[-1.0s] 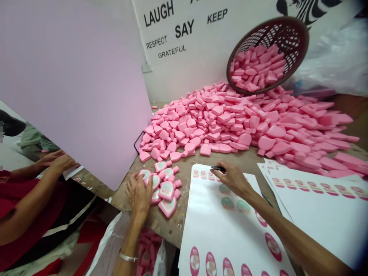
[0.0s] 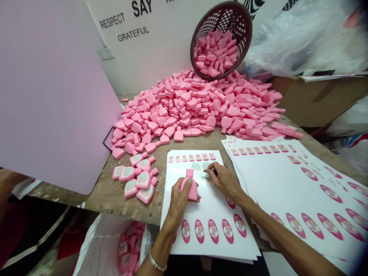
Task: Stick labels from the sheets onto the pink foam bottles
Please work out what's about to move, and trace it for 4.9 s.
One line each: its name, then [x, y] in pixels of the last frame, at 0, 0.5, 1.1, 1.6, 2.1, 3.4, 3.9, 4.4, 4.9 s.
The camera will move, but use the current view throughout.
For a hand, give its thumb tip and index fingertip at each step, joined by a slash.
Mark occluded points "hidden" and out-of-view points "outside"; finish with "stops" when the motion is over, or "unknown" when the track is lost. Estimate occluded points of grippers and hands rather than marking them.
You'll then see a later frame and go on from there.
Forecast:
black tweezers: [212, 171] [209, 175] [208, 175] [209, 175] [208, 173] [217, 171] [209, 180] [207, 180] [206, 179]
pale green sticker label: [205, 175] [205, 175] [205, 175] [205, 175] [203, 178] [203, 174] [194, 184] stops
left hand: [191, 177]/[194, 182] [193, 175]/[194, 178] [193, 175]/[195, 178] [193, 175]/[195, 178] [193, 176]/[194, 179] [186, 174]/[192, 176] [180, 172]/[196, 173] [178, 171]/[196, 174] [183, 173]/[195, 173]
right hand: [207, 168]/[209, 170] [206, 173]/[207, 176] [206, 173]/[207, 176] [205, 174]/[207, 176] [206, 172]/[208, 175] [205, 169]/[206, 168] [199, 179]/[196, 177] stops

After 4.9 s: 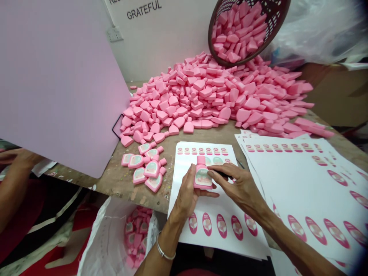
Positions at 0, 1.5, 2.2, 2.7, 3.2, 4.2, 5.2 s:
pink foam bottle: [202, 174] [116, 173] stops
pink foam bottle: [189, 126] [189, 126] [187, 125] [198, 151] [208, 174] [217, 171] [216, 169]
black tweezers: [221, 174] hidden [192, 127] [215, 157] [239, 170] [233, 169] [237, 170]
pale green sticker label: [203, 177] [118, 175] [114, 171] stops
left hand: [196, 166]/[208, 167] [119, 166]/[119, 167] [131, 167]/[131, 161] [171, 163]/[175, 162] [214, 167]/[212, 174] [221, 164]/[222, 168] [218, 163]/[219, 167]
right hand: [211, 173]/[207, 170] [189, 157]/[190, 171] [185, 128]/[191, 133] [201, 151]/[212, 158] [237, 167]/[238, 170] [232, 169]/[231, 171] [229, 171]/[234, 171]

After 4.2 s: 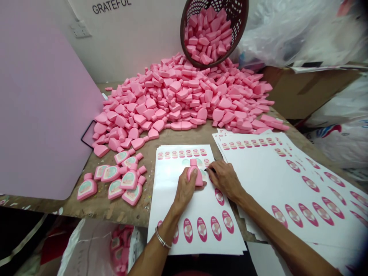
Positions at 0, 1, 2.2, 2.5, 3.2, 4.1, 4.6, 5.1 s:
pink foam bottle: [195, 174] [194, 173] [192, 176] [192, 176] [197, 183] [80, 184] [98, 194] [98, 194]
pink foam bottle: [153, 133] [153, 133] [153, 133] [153, 133] [153, 133] [151, 133] [169, 187] [175, 195]
black tweezers: [210, 169] [214, 171] [214, 179] [214, 178] [205, 170] [188, 181] [179, 187] [217, 189]
pale green sticker label: [204, 175] [202, 172] [193, 178] [193, 178] [198, 184] [79, 185] [98, 194] [98, 194]
left hand: [197, 168]/[200, 170] [195, 167]/[197, 169] [178, 166]/[198, 168] [179, 166]/[200, 170] [207, 200]/[203, 180] [79, 174]/[74, 175] [167, 180]/[169, 179] [184, 194]/[181, 192]
right hand: [210, 169]/[210, 172] [207, 172]/[211, 171] [200, 177]/[198, 173] [201, 176]/[199, 173] [191, 182]/[195, 156] [148, 137]/[156, 132] [171, 198]/[175, 181] [212, 189]/[212, 184]

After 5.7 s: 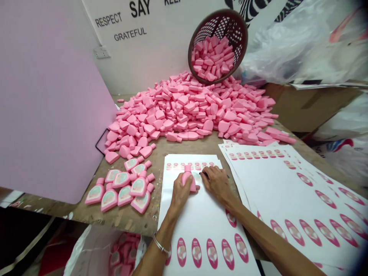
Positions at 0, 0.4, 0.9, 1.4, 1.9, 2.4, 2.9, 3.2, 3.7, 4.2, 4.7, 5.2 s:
pink foam bottle: [189, 180] [189, 179] [189, 179] [189, 178] [187, 178] [189, 182] [187, 181] [186, 182] [186, 185] [188, 187] [188, 190] [187, 188]
black tweezers: [204, 174] [205, 173] [206, 173] [204, 173] [219, 168] [208, 180] [206, 180] [206, 180] [203, 184] [215, 186] [207, 184] [207, 185]
pale green sticker label: [197, 178] [197, 178] [197, 178] [196, 175] [201, 166] [189, 186] [185, 185] [185, 186] [183, 191] [184, 197] [186, 192] [182, 194]
left hand: [194, 173]/[192, 176] [193, 173]/[192, 175] [192, 173]/[192, 176] [190, 172]/[192, 174] [187, 171]/[191, 173] [177, 170]/[195, 175] [176, 170]/[193, 173] [176, 170]/[194, 173] [179, 172]/[192, 174] [183, 174]/[198, 182] [182, 175]/[198, 182] [178, 175]/[197, 180]
right hand: [204, 173]/[204, 175] [205, 173]/[204, 175] [204, 172]/[205, 175] [200, 174]/[203, 174] [209, 164]/[211, 169] [198, 178]/[195, 175] [196, 178]/[193, 176] [195, 178]/[193, 176] [197, 189]/[191, 178] [198, 189]/[198, 183] [199, 181]/[201, 187] [195, 185]/[198, 191]

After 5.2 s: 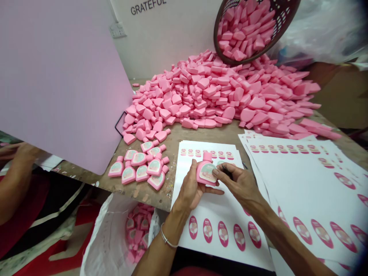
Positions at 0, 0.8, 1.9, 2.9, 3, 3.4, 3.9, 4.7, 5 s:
pink foam bottle: [207, 170] [205, 169] [204, 170] [203, 171] [203, 171] [203, 172] [201, 173] [130, 157] [123, 155]
black tweezers: [225, 171] [223, 172] [221, 174] [221, 173] [221, 173] [221, 175] [229, 170] [217, 131] hidden
pale green sticker label: [208, 172] [206, 172] [205, 173] [204, 174] [204, 174] [204, 175] [202, 174] [133, 160] [121, 155]
left hand: [195, 159]/[215, 166] [194, 158]/[213, 164] [197, 164]/[212, 168] [190, 162]/[211, 165] [191, 162]/[211, 165] [200, 167]/[211, 167] [207, 175]/[208, 170] [135, 153]/[135, 156] [129, 149]/[123, 147]
right hand: [213, 170]/[215, 176] [211, 170]/[215, 177] [209, 171]/[214, 178] [208, 172]/[212, 179] [208, 171]/[212, 179] [208, 171]/[213, 180] [220, 169]/[233, 159] [210, 132]/[212, 130] [206, 119]/[210, 119]

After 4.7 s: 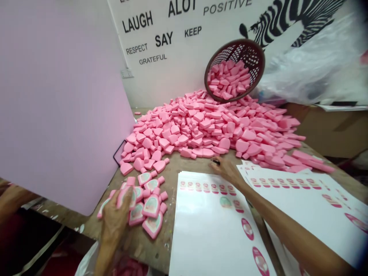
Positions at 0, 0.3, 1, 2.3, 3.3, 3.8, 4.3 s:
pink foam bottle: [127, 195] [119, 192] hidden hidden hidden hidden hidden
pink foam bottle: hidden [208, 154] hidden [226, 198] stops
black tweezers: [216, 162] hidden hidden [216, 188] stops
pale green sticker label: [129, 198] [117, 193] hidden hidden hidden hidden hidden
bunch of labelled pink bottles: [147, 202] [147, 202] [140, 203] [114, 244] outside hidden hidden
left hand: [132, 190]/[131, 193] [127, 186]/[120, 183] [105, 197]/[112, 192] [97, 226]/[109, 223] outside outside outside
right hand: [210, 165]/[211, 162] [204, 151]/[208, 150] unknown

